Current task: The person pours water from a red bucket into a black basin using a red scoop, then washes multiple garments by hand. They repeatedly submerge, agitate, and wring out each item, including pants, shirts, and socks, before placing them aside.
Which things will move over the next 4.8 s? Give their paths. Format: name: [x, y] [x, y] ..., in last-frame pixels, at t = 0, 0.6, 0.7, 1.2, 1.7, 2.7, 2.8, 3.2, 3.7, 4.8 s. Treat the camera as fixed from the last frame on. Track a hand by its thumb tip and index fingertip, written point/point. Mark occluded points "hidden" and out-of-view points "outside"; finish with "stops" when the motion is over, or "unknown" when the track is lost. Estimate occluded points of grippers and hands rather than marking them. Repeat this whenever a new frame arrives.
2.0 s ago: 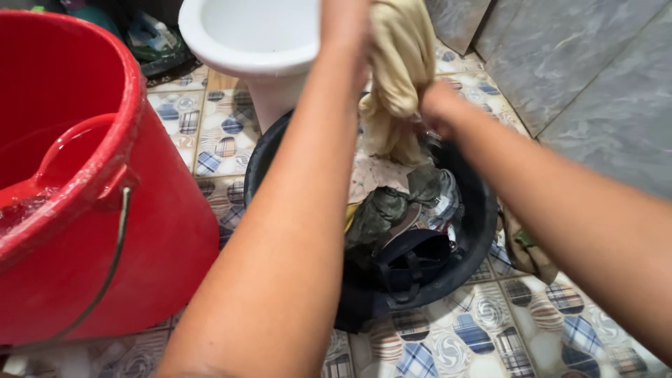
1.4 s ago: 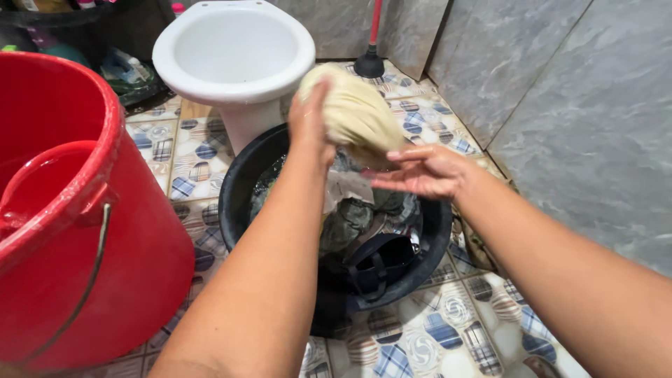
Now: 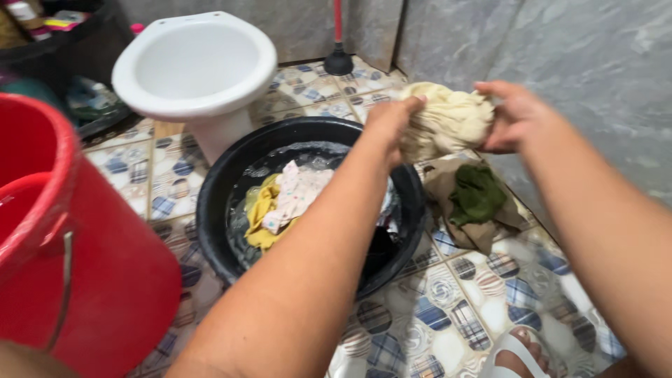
cream garment: [446, 121] [457, 202] [458, 213] [469, 184] stops
white floral cloth: [297, 193] [297, 193] [297, 193] [297, 194] [286, 151] [268, 173] [271, 158] [281, 115] [283, 122] [286, 140]
left hand: [421, 98]/[422, 106] [400, 165]/[396, 168] [384, 153]/[381, 154] [290, 165]/[286, 169] [264, 135]/[268, 140] [262, 179]/[259, 175] [261, 144]/[273, 145] [248, 88]/[278, 81] [265, 79]/[278, 87] [279, 101]/[289, 106]
right hand: [476, 87]/[458, 102] [451, 198]/[467, 192] [438, 188]/[453, 183] [337, 173]/[338, 158] [337, 123]/[335, 124] [300, 167]/[309, 174] [299, 141]/[301, 164] [312, 102]/[295, 125] [321, 111]/[319, 104] [304, 177]/[315, 148]

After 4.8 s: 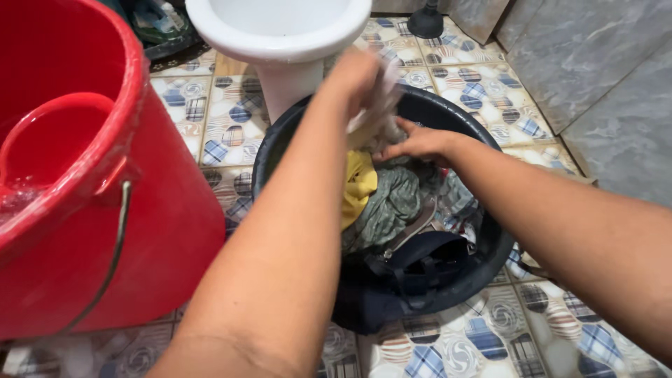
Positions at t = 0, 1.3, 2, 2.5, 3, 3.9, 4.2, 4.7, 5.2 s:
white floral cloth: [380, 110] [551, 138] [654, 152] [627, 242] [635, 262] stops
yellow garment: [358, 184] [358, 184] [358, 184] [358, 184] [358, 184] [330, 145] [331, 149] [377, 47] [495, 82]
left hand: [377, 61]/[385, 69] [471, 84]/[461, 84] [573, 121]/[556, 113] [580, 220]/[571, 204] [417, 154]/[390, 135] [328, 164]/[318, 147] [323, 167]/[318, 160] [343, 1]/[367, 20] [488, 90]/[477, 53]
right hand: [382, 154]/[396, 124] [495, 80]/[481, 84] [583, 99]/[595, 112] [564, 213]/[582, 193] [471, 170]/[484, 137] [345, 167]/[341, 149] [340, 171]/[344, 158] [397, 45]/[384, 35] [490, 72]/[453, 93]

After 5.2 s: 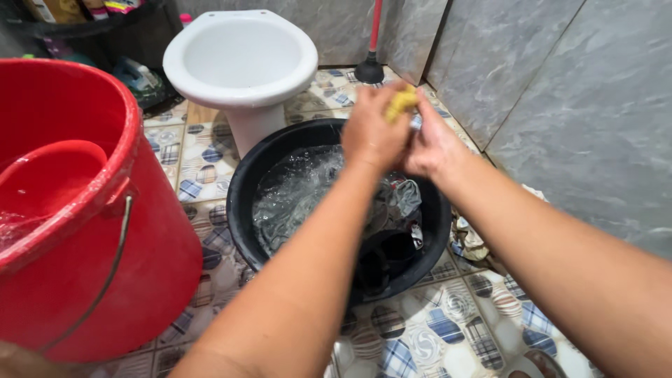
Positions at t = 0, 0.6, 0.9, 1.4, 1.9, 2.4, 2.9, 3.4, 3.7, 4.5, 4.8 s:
yellow garment: [401, 103] [413, 151] [486, 137] [539, 196] [519, 200] stops
gray-green patterned garment: [299, 205] [299, 205] [299, 205] [299, 205] [369, 201] [317, 158] [288, 160] [280, 190] stops
gray bra: [350, 218] [350, 218] [350, 218] [350, 218] [350, 218] [350, 218] [350, 218] [355, 209] [345, 167] [402, 130] [367, 186]
blue cloth: hidden hidden hidden hidden hidden hidden [321, 195] [321, 195] [309, 205] [326, 207] [326, 207]
left hand: [404, 110]/[393, 84] [396, 125]/[404, 132] [449, 129]/[444, 124] [500, 192]/[493, 172] [365, 194]/[347, 176] [293, 76]/[298, 81] [258, 95]/[255, 95] [342, 211]/[339, 204] [309, 156]/[305, 169] [379, 107]/[378, 111] [353, 194]/[333, 186]
right hand: [408, 98]/[383, 115] [401, 111]/[402, 131] [490, 131]/[475, 128] [522, 210]/[535, 196] [439, 180]/[450, 159] [354, 184]/[358, 150] [359, 140]/[359, 131] [366, 200]/[376, 199] [368, 113]/[375, 121] [425, 134]/[415, 135] [364, 209]/[361, 193]

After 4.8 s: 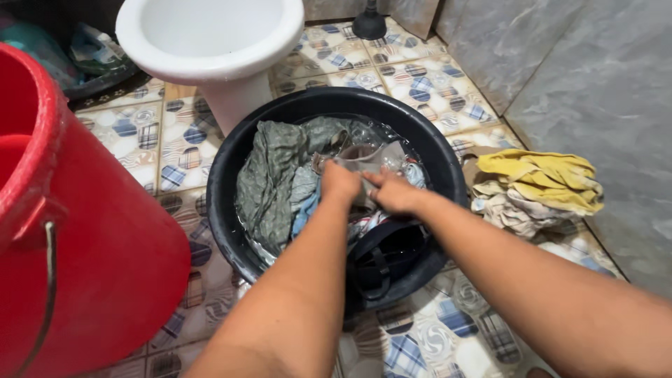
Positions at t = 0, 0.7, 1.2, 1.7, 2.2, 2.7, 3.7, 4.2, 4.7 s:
gray bra: [370, 168] [420, 121] [412, 124] [487, 109] [580, 177] [538, 171] stops
black bra: [383, 257] [383, 257] [383, 257] [383, 257] hidden hidden [394, 166] [363, 202] [368, 196]
left hand: [355, 173]/[333, 164] [470, 112]/[462, 97] [386, 106]/[399, 111] [427, 87]/[443, 95] [551, 152]/[540, 154] [485, 158]/[485, 161] [397, 126]/[383, 77] [352, 167]/[342, 176] [359, 168]/[350, 171]
right hand: [368, 190]/[364, 171] [447, 96]/[412, 102] [420, 63]/[405, 78] [515, 41]/[480, 67] [592, 153]/[597, 141] [535, 156]/[552, 134] [434, 89]/[425, 96] [371, 192]/[364, 172] [382, 166]/[375, 168]

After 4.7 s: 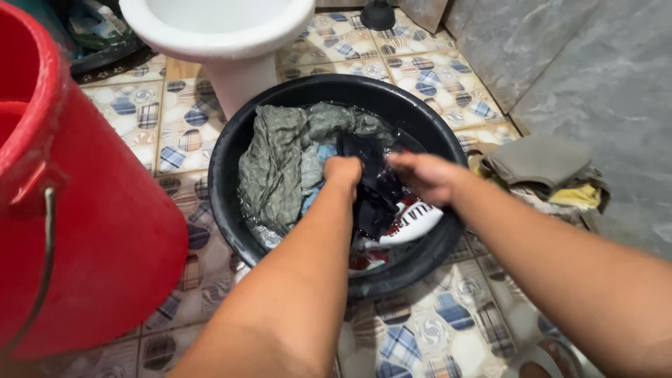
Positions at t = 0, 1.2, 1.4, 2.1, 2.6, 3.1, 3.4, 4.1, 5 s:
black bra: [373, 189] [500, 101] [440, 98] [430, 116] [665, 60] [597, 175] [598, 178] [654, 196] [654, 196]
light blue jersey with maroon trim: [407, 223] [407, 223] [407, 223] [407, 223] [407, 223] [407, 223] [407, 223] [433, 151] [365, 185]
left hand: [364, 161]/[354, 163] [472, 103]/[450, 92] [420, 65]/[399, 82] [387, 69]/[402, 84] [601, 58]/[554, 30] [560, 183]/[565, 153] [471, 164]/[454, 152] [441, 10]/[428, 15] [371, 245]/[367, 235]
right hand: [388, 159]/[381, 161] [502, 77]/[420, 96] [458, 48]/[428, 66] [441, 70]/[417, 82] outside/[664, 48] [598, 149]/[611, 137] [553, 129]/[568, 111] [452, 101]/[441, 73] [386, 233]/[383, 227]

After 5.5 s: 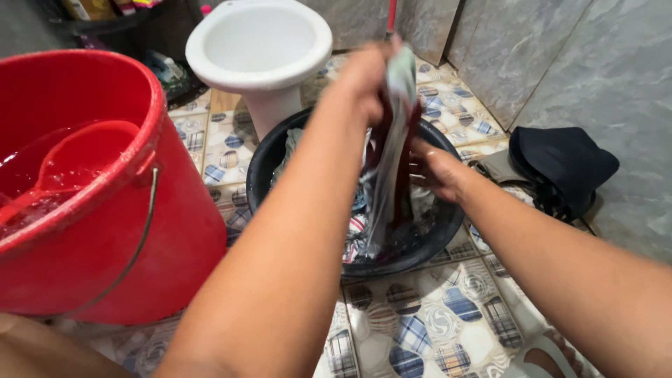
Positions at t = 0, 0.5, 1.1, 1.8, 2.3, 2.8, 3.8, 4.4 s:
light blue jersey with maroon trim: [391, 147] [376, 109] [362, 177] [368, 154] [356, 107] [356, 121] [401, 142] [544, 72]
left hand: [387, 61]/[392, 62] [312, 60]/[294, 57] [368, 238]/[374, 217] [403, 67]/[406, 57] [308, 78]/[301, 89] [357, 69]/[341, 65] [405, 129]/[414, 143] [480, 61]/[485, 79]
right hand: [412, 145]/[397, 150] outside [401, 233]/[396, 225] [409, 141]/[394, 121] [409, 56]/[395, 60] [400, 126]/[370, 130] [404, 97]/[392, 101] [587, 23]/[555, 39]

